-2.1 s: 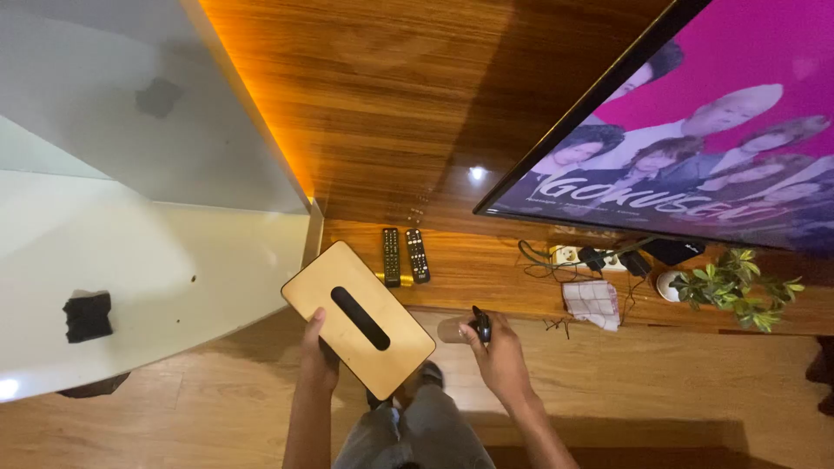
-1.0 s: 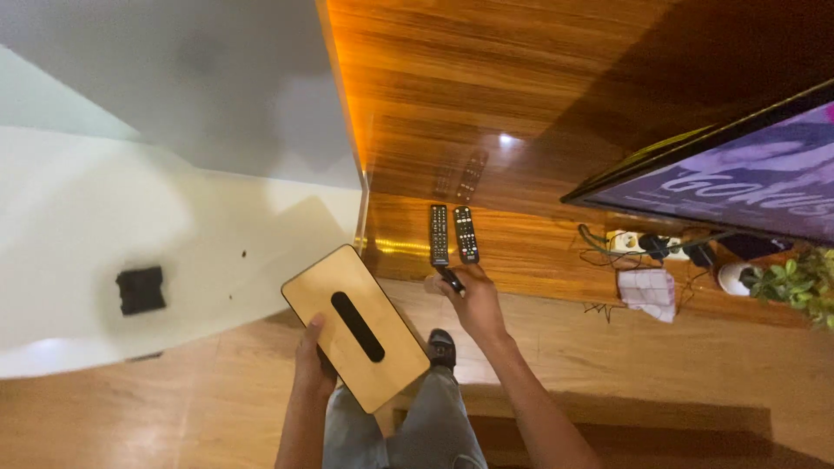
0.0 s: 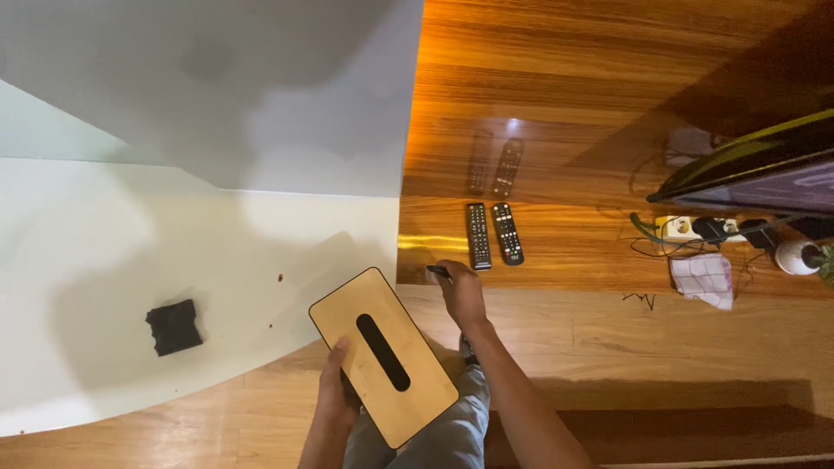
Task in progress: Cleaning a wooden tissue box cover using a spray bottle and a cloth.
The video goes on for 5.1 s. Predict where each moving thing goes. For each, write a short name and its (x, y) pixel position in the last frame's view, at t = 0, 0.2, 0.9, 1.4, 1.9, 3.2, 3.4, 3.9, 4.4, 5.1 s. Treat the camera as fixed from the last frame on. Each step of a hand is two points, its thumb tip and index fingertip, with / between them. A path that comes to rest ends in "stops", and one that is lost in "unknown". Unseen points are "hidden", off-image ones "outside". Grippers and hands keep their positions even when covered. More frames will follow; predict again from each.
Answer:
black tissue box with wooden lid: (383, 354) (383, 353) (466, 328) (556, 325) (585, 333) (655, 387) (676, 378) (690, 363) (684, 359) (634, 331)
left hand: (340, 341)/(353, 339) (339, 343)/(354, 343) (427, 309)/(435, 297) (520, 304)/(521, 293) (556, 312)/(551, 306) (656, 355)/(642, 352) (678, 348)/(663, 344) (689, 345)/(676, 337) (671, 344)/(653, 339) (622, 317)/(609, 315)
right hand: (438, 274)/(437, 262) (438, 279)/(444, 258) (522, 301)/(514, 294) (610, 313)/(594, 310) (645, 332)/(631, 324) (701, 427)/(689, 416) (717, 408)/(705, 399) (727, 369)/(716, 362) (714, 353)/(709, 343) (678, 315)/(679, 301)

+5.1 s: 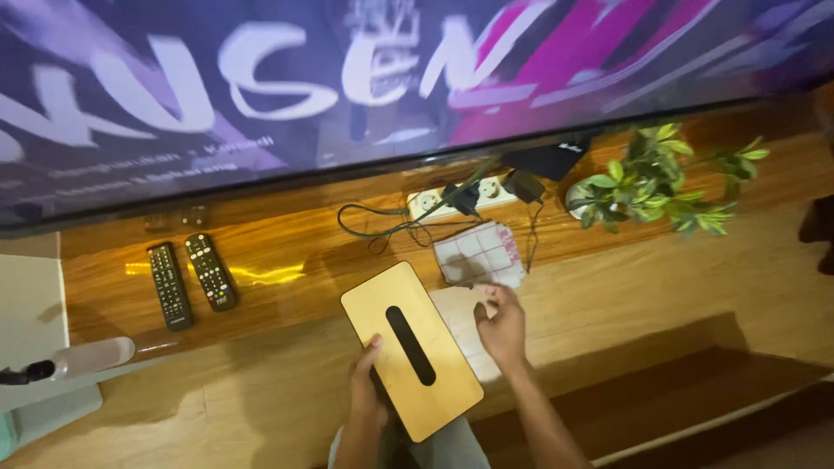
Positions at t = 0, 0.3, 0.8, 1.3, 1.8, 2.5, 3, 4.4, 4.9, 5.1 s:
black tissue box with wooden lid: (410, 348) (408, 340) (403, 349) (389, 383) outside outside outside (303, 456) outside outside
white and pink checked cloth: (478, 257) (478, 257) (471, 267) (480, 335) outside outside outside hidden outside outside
left hand: (376, 339)/(387, 329) (376, 334)/(386, 326) (366, 345)/(378, 331) (336, 372)/(368, 349) outside (345, 460)/(430, 419) (351, 464)/(420, 440) (237, 409)/(288, 404) outside outside
right hand: (480, 305)/(478, 286) (476, 299)/(471, 264) (482, 289)/(484, 278) (502, 355)/(499, 336) outside/(535, 402) outside outside unknown

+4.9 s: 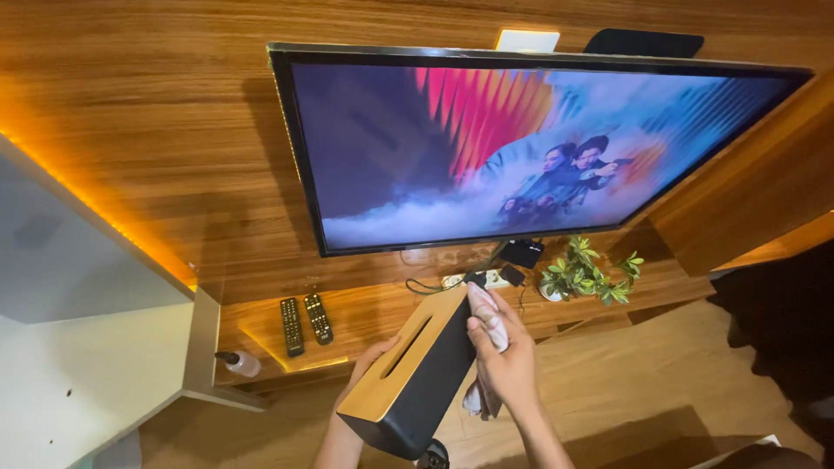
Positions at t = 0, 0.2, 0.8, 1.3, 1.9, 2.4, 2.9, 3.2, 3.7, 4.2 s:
black tissue box with wooden lid: (410, 369) (411, 376) (406, 378) (408, 368) (405, 359) (404, 350) (408, 342) (408, 338) stops
white and pink checked cloth: (486, 332) (493, 333) (498, 346) (475, 331) (444, 367) (455, 371) (463, 351) (454, 364) (445, 370) (480, 343)
left hand: (392, 340)/(420, 342) (388, 343)/(416, 346) (386, 347)/(412, 354) (393, 339)/(419, 338) (387, 336)/(410, 335) (379, 336)/(404, 328) (377, 337)/(401, 331) (378, 338)/(402, 334) (373, 339)/(366, 336) (381, 338)/(351, 341)
right hand: (473, 324)/(477, 304) (481, 316)/(482, 297) (493, 315)/(484, 311) (463, 337)/(463, 312) (429, 375)/(423, 341) (440, 376)/(433, 343) (446, 366)/(457, 331) (438, 385)/(439, 349) (441, 395)/(431, 362) (471, 340)/(478, 313)

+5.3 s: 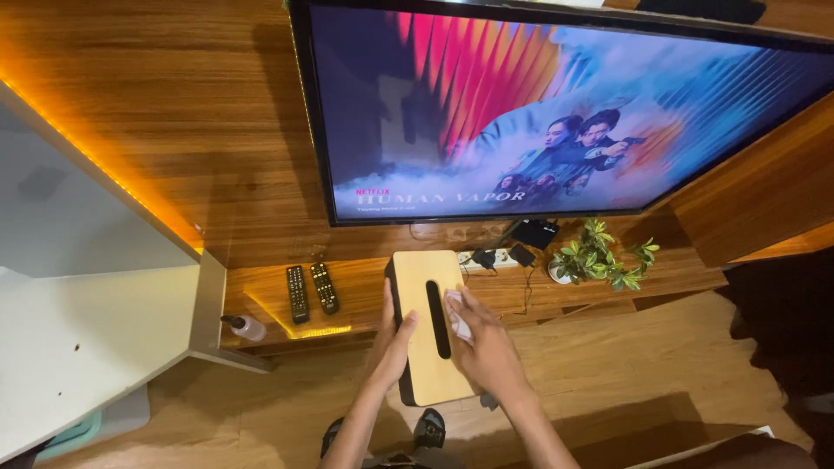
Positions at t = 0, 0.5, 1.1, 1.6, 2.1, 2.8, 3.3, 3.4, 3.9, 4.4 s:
black tissue box with wooden lid: (433, 323) (448, 340) (447, 338) (409, 319) (404, 310) (421, 296) (445, 299) (451, 305) (450, 314) (456, 313)
white and pink checked cloth: (457, 317) (476, 287) (465, 303) (450, 352) (487, 373) (472, 364) (498, 364) (507, 368) (534, 316) (511, 312)
left hand: (414, 311)/(385, 279) (431, 323)/(410, 280) (428, 322)/(406, 281) (389, 307)/(362, 287) (377, 308)/(346, 299) (417, 311)/(359, 309) (373, 302)/(386, 297) (387, 311)/(368, 294) (397, 316)/(398, 300) (407, 316)/(396, 293)
right hand: (456, 336)/(451, 298) (478, 306)/(470, 269) (473, 330)/(463, 290) (460, 366)/(435, 331) (482, 364)/(470, 324) (483, 338)/(491, 325) (508, 330)/(507, 310) (516, 328)/(508, 312) (517, 309)/(526, 290) (514, 332)/(512, 298)

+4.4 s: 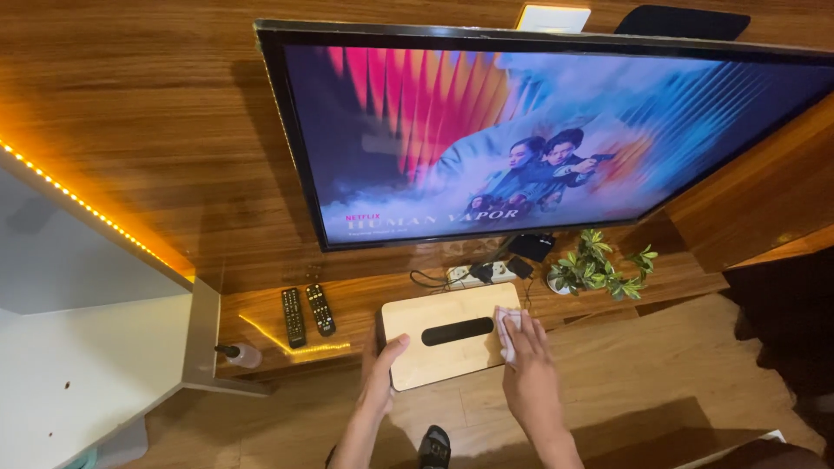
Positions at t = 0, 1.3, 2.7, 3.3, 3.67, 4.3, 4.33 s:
black tissue box with wooden lid: (453, 334) (421, 314) (386, 316) (372, 310) (368, 318) (368, 329) (368, 330)
white and pink checked cloth: (508, 331) (481, 319) (440, 312) (472, 324) (417, 316) (358, 361) (356, 361)
left hand: (404, 339)/(393, 315) (375, 329)/(351, 325) (346, 333)/(342, 326) (326, 324)/(325, 314) (312, 331)/(318, 314) (315, 337)/(318, 331) (314, 337)/(317, 330)
right hand: (513, 351)/(509, 317) (477, 347)/(472, 307) (437, 326)/(414, 302) (491, 299)/(492, 280) (406, 328)/(403, 301) (328, 386)/(330, 360) (324, 385)/(328, 360)

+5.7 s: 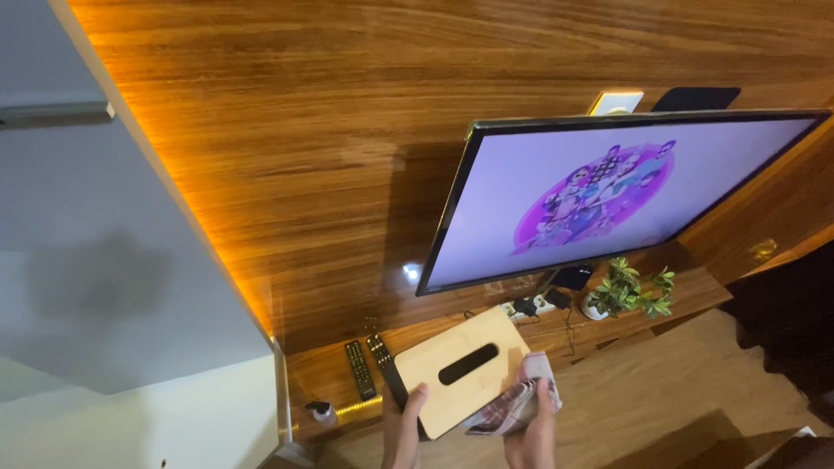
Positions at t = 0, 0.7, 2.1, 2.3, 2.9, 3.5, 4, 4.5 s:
black tissue box with wooden lid: (461, 369) (475, 368) (457, 416) (453, 415) (460, 417) (454, 426) (424, 412) (412, 400)
white and pink checked cloth: (520, 396) (499, 423) (515, 411) (511, 408) (494, 383) (469, 356) (455, 395) (464, 411)
left hand: (423, 386)/(407, 372) (437, 396)/(416, 375) (435, 393)/(428, 373) (433, 397)/(426, 375) (442, 403)/(426, 383) (436, 410)/(423, 387) (405, 397)/(398, 384) (394, 389)/(384, 376)
right hand: (546, 383)/(526, 368) (483, 402)/(487, 382) (494, 433)/(477, 423) (487, 427)/(476, 409) (481, 395)/(492, 372) (458, 363)/(464, 341) (447, 407)/(450, 380) (452, 421)/(451, 395)

